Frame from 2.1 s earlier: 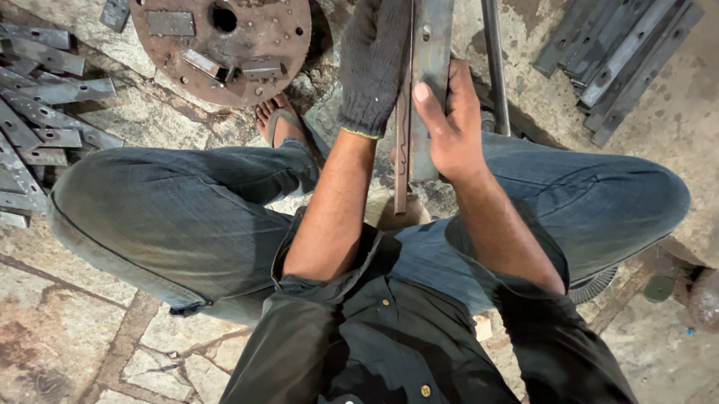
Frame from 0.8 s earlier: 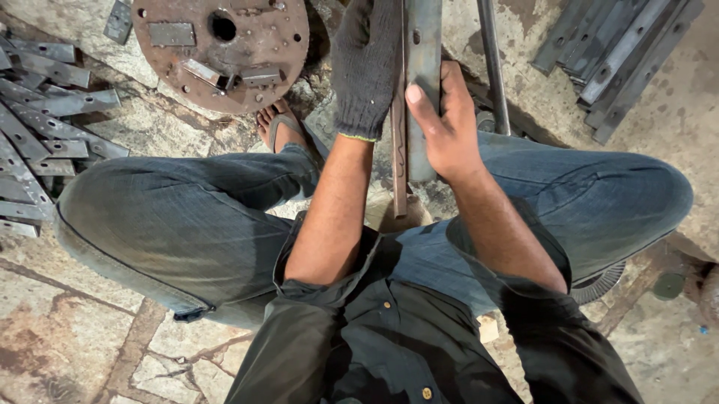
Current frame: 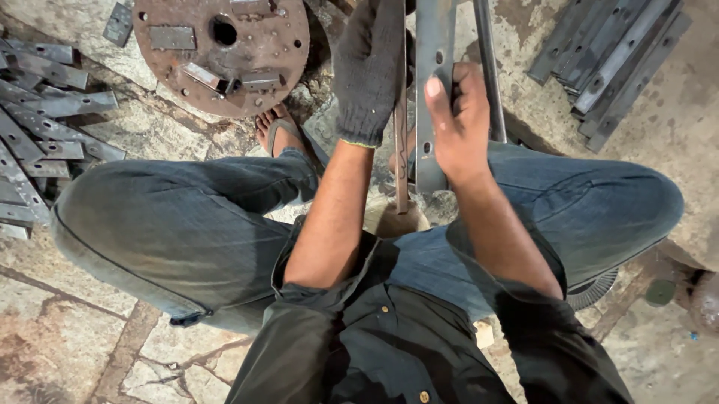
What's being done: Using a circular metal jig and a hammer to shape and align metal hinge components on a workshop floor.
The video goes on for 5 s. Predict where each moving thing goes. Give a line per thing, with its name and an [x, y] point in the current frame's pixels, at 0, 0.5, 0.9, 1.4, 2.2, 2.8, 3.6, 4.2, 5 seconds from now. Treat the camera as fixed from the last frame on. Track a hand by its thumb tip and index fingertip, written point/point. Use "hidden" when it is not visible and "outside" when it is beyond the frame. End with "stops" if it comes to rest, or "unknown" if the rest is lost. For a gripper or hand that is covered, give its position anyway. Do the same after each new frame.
left hand: [392, 9]/[405, 6] [400, 18]/[398, 6] [398, 23]/[399, 15] [397, 21]/[397, 16] [396, 21]/[399, 16] [397, 21]/[401, 16] [393, 16]/[393, 26] [400, 20]/[400, 20] [398, 21]/[399, 18]

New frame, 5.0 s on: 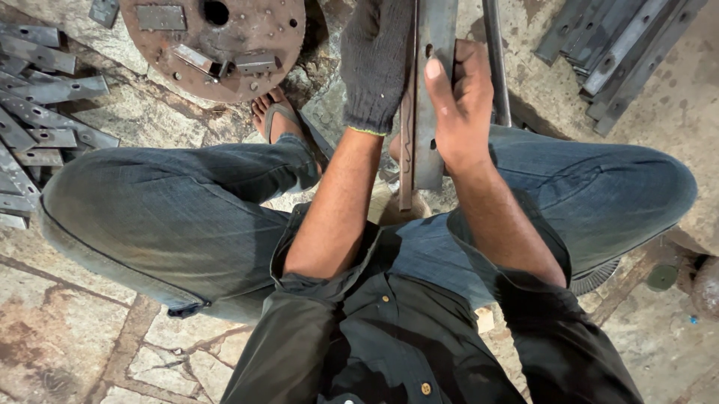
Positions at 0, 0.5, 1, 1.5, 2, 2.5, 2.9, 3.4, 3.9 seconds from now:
flat gray steel strip with holes: [436, 49] [436, 50] [468, 41] [437, 47] stops
thin rusty metal bar: [411, 70] [410, 70] [397, 66] [412, 66] [414, 68] stops
left hand: [399, 2]/outside [401, 8]/outside outside/[386, 6] outside/[406, 0] outside [401, 1]/outside [400, 5]/outside stops
right hand: [432, 67]/[437, 59] [432, 70]/[436, 60] [471, 51]/[475, 15] [439, 64]/[446, 45] stops

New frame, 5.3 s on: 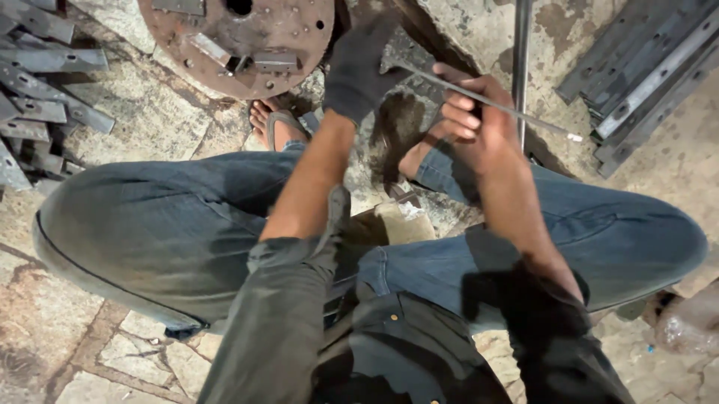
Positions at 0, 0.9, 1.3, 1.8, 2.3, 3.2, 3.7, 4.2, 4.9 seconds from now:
flat gray steel strip with holes: [485, 100] [265, 39] [281, 40] [278, 44] [271, 37] [279, 32] [278, 20] [275, 22] [277, 39]
blue-headed hammer with steel handle: [521, 56] outside [507, 1] [358, 5] [299, 27] [307, 26] [296, 69] [304, 54] [307, 22]
left hand: [400, 66]/[377, 9] [274, 86]/[273, 92] [284, 80]/[278, 86] [283, 80]/[279, 89] [282, 85]/[282, 93] [290, 92]/[291, 104] [294, 97]/[297, 105] [296, 88]/[299, 98] [287, 93]/[285, 99]
right hand: [469, 82]/[441, 71] [491, 64]/[518, 53] [502, 55]/[528, 42] [371, 65]/[387, 65] [329, 84]/[349, 77] [321, 80]/[343, 69] [331, 108]/[356, 104] [335, 109]/[348, 109] [341, 64]/[364, 53]

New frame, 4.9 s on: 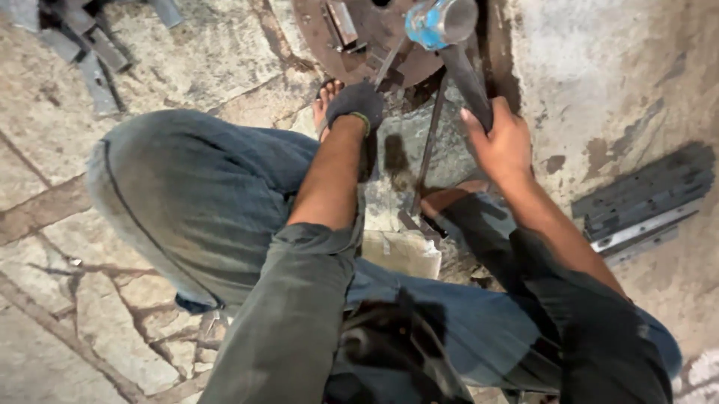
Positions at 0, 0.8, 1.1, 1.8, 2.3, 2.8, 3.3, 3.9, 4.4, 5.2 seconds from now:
flat gray steel strip with holes: [399, 43] [408, 39] [410, 44] [403, 36] [535, 102] [605, 184] [618, 200] [618, 238] [656, 270] [665, 269]
thin rusty metal bar: [438, 103] [438, 103] [438, 103] [438, 103] [438, 103] [438, 103] [439, 118] [496, 136] [573, 208] [592, 225]
blue-headed hammer with steel handle: [462, 70] [523, 82] [466, 102] [598, 125] outside stops
left hand: [377, 98]/[367, 99] [374, 106]/[350, 81] [377, 103]/[356, 82] [395, 116]/[384, 129] [519, 188]/[490, 196] [481, 157]/[455, 144] [449, 148]/[433, 138] [488, 182]/[478, 167] [651, 226]/[674, 195] [680, 250]/[696, 215]
right hand: [461, 120]/[483, 122] [482, 107]/[504, 99] [458, 134]/[483, 130] [569, 161]/[590, 153] [545, 145]/[544, 136] [617, 186]/[601, 189] [605, 224]/[588, 223] [600, 262]/[594, 255] [654, 281]/[629, 282] [659, 283]/[632, 284]

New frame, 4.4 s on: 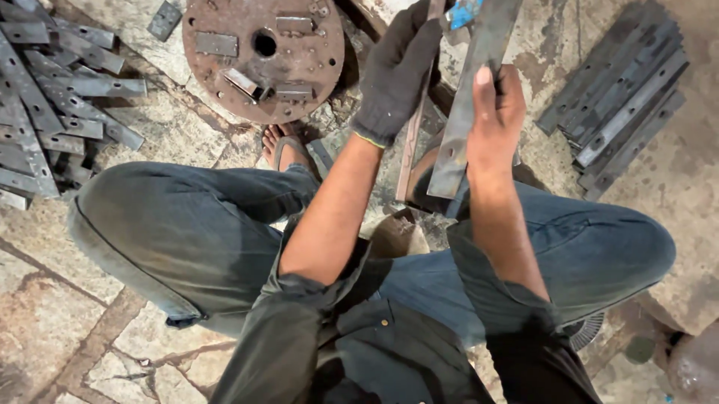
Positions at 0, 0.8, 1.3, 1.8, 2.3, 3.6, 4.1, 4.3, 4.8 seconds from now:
thin rusty metal bar: [426, 76] [442, 79] stops
left hand: [432, 31]/[437, 4] [455, 30]/[458, 4] [451, 28]/[463, 18] [445, 26]/[455, 15] [445, 27]/[452, 13] [446, 25]/[451, 8] [450, 30]/[452, 9] [451, 30]/[452, 9] [448, 28]/[454, 15]
right hand: [485, 74]/[479, 91] [479, 69]/[477, 88] [478, 68]/[475, 87] [477, 65]/[470, 79] [479, 64]/[471, 78] [469, 67]/[476, 57] [470, 66]/[477, 56] [472, 66]/[477, 56] [472, 67]/[468, 68]

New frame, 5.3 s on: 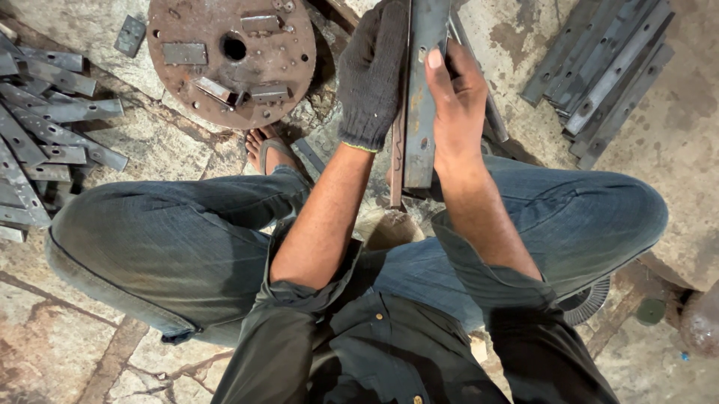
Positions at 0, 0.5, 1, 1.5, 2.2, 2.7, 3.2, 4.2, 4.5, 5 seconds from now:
flat gray steel strip with holes: [426, 54] [444, 60] [429, 61] [428, 63] [428, 63] [428, 64] [429, 67] [430, 75] [427, 67] [425, 71]
thin rusty metal bar: [404, 74] [395, 73] [407, 76] [407, 77] [409, 80] [407, 81] [408, 83] [374, 79] [367, 91] [372, 95]
left hand: [396, 22]/[400, 9] [385, 17]/[394, 9] [398, 19]/[407, 10] [401, 28]/[405, 9] [401, 30]/[407, 14] [394, 34]/[405, 18] [395, 36]/[401, 21] [375, 64]/[366, 59] [371, 99]/[360, 102] [372, 90]/[371, 95]
right hand: [431, 60]/[423, 56] [470, 54]/[433, 60] [435, 58]/[432, 52] [434, 62]/[431, 49] [436, 61]/[430, 47] [435, 63]/[427, 56] [436, 63]/[429, 56] [439, 65]/[433, 55] [433, 60]/[428, 54] [433, 63]/[431, 59]

